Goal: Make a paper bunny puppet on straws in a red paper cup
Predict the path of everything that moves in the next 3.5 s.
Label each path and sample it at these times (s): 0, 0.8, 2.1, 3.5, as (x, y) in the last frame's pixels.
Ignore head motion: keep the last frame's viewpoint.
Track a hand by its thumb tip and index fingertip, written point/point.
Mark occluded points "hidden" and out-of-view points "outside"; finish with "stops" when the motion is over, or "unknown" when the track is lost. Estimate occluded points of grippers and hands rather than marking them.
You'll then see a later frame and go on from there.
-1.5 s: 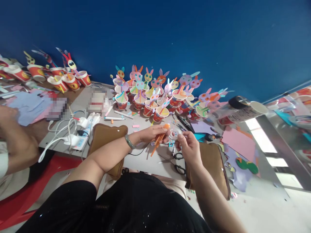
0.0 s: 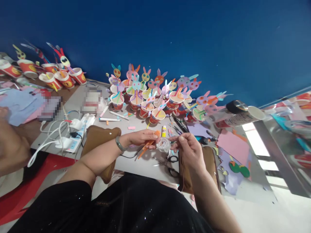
orange straws bundle: (147, 145) (147, 144) (155, 138) (150, 135)
black-handled scissors: (167, 164) (167, 164) (168, 163) (182, 148)
left hand: (159, 137)/(157, 142) (162, 139)/(165, 143) (163, 139)/(163, 143) (160, 131)/(162, 135)
right hand: (180, 135)/(180, 139) (170, 136)/(173, 139) (174, 158)/(174, 157) (178, 157)/(187, 154)

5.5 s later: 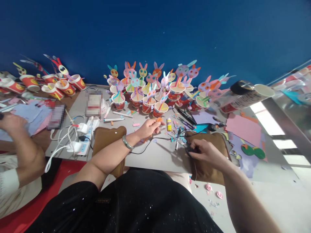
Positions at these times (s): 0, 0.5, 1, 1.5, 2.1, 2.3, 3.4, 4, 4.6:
black-handled scissors: (187, 147) (172, 160) stops
left hand: (163, 121)/(165, 126) (162, 120)/(165, 124) (162, 118)/(164, 123) (160, 116)/(163, 120) stops
right hand: (186, 151)/(195, 152) (176, 163)/(178, 159) (158, 151)/(158, 152) (162, 146)/(163, 149) (166, 132)/(166, 134) (166, 133)/(166, 136) (175, 114)/(175, 115) (182, 111)/(185, 114) (177, 111)/(179, 114)

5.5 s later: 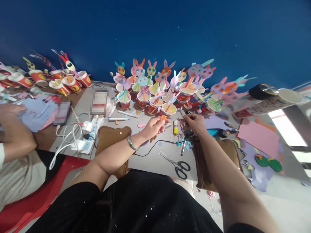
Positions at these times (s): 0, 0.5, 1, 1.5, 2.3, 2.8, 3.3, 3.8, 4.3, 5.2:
orange straws bundle: (158, 127) (158, 128) (158, 128) (169, 130) (170, 136) (170, 136) (168, 138) (169, 140) (167, 140) (167, 144)
left hand: (168, 119)/(169, 123) (167, 120)/(169, 123) (168, 119)/(169, 121) (183, 121)/(184, 125) (182, 126)/(187, 130) (181, 122)/(186, 127) (182, 124)/(183, 129) (185, 129)/(181, 136) (186, 129)/(178, 134) (187, 135)/(182, 142)
right hand: (183, 115)/(183, 118) (191, 120)/(193, 124) (258, 201)/(280, 211) (261, 172)/(262, 169) (181, 133)/(182, 124) (179, 127)/(181, 125) unknown

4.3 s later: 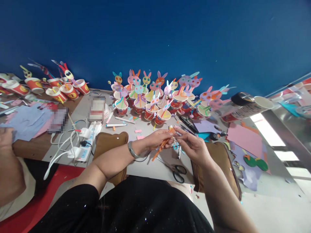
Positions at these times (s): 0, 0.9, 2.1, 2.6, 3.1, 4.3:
left hand: (180, 133)/(173, 138) (181, 138)/(177, 145) (181, 143)/(180, 151) (182, 143)/(181, 151) (178, 135)/(176, 142) (174, 129)/(176, 130)
right hand: (177, 140)/(176, 141) (180, 133)/(179, 135) (176, 138)/(175, 138) (179, 141)/(175, 141) (175, 135)/(171, 133) (170, 130)/(167, 120)

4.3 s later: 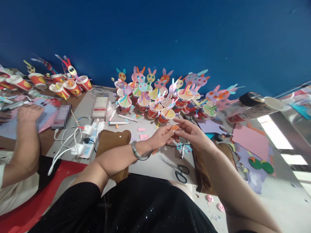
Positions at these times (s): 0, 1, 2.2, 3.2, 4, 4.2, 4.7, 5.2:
orange straws bundle: (166, 138) (162, 137) (162, 135) (161, 130) (167, 131) stops
clear tape roll: hidden (179, 138) hidden (179, 138) (176, 133) (177, 132) (176, 125) (168, 124)
left hand: (180, 129)/(181, 130) (176, 125)/(176, 128) (173, 125)/(174, 127) (169, 122)/(171, 124) (169, 130)/(174, 125) (170, 131)/(175, 128) (171, 133)/(174, 134) (174, 132)/(173, 138)
right hand: (175, 130)/(172, 120) (179, 134)/(178, 129) unknown

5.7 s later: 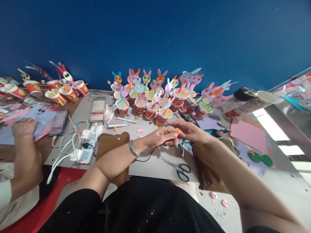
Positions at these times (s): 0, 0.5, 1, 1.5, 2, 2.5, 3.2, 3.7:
orange straws bundle: (168, 138) (167, 138) (165, 131) (161, 129) (159, 132) (156, 133) (159, 139) (159, 140)
clear tape roll: (174, 128) (182, 133) (180, 131) (176, 128) (174, 128) (179, 131) (172, 141) (173, 142)
left hand: (181, 134)/(183, 140) (181, 133)/(182, 138) (177, 127)/(168, 127) (173, 123)/(168, 123) (172, 121)/(168, 124) (169, 119)/(166, 122) (172, 128)/(171, 129) (174, 131)/(171, 131)
right hand: (177, 135)/(166, 124) (174, 135)/(169, 123) (175, 129)/(168, 121) (172, 130)/(171, 120) (173, 129)/(175, 128) (179, 134)/(181, 132) (186, 167)/(188, 166) (186, 171)/(182, 165)

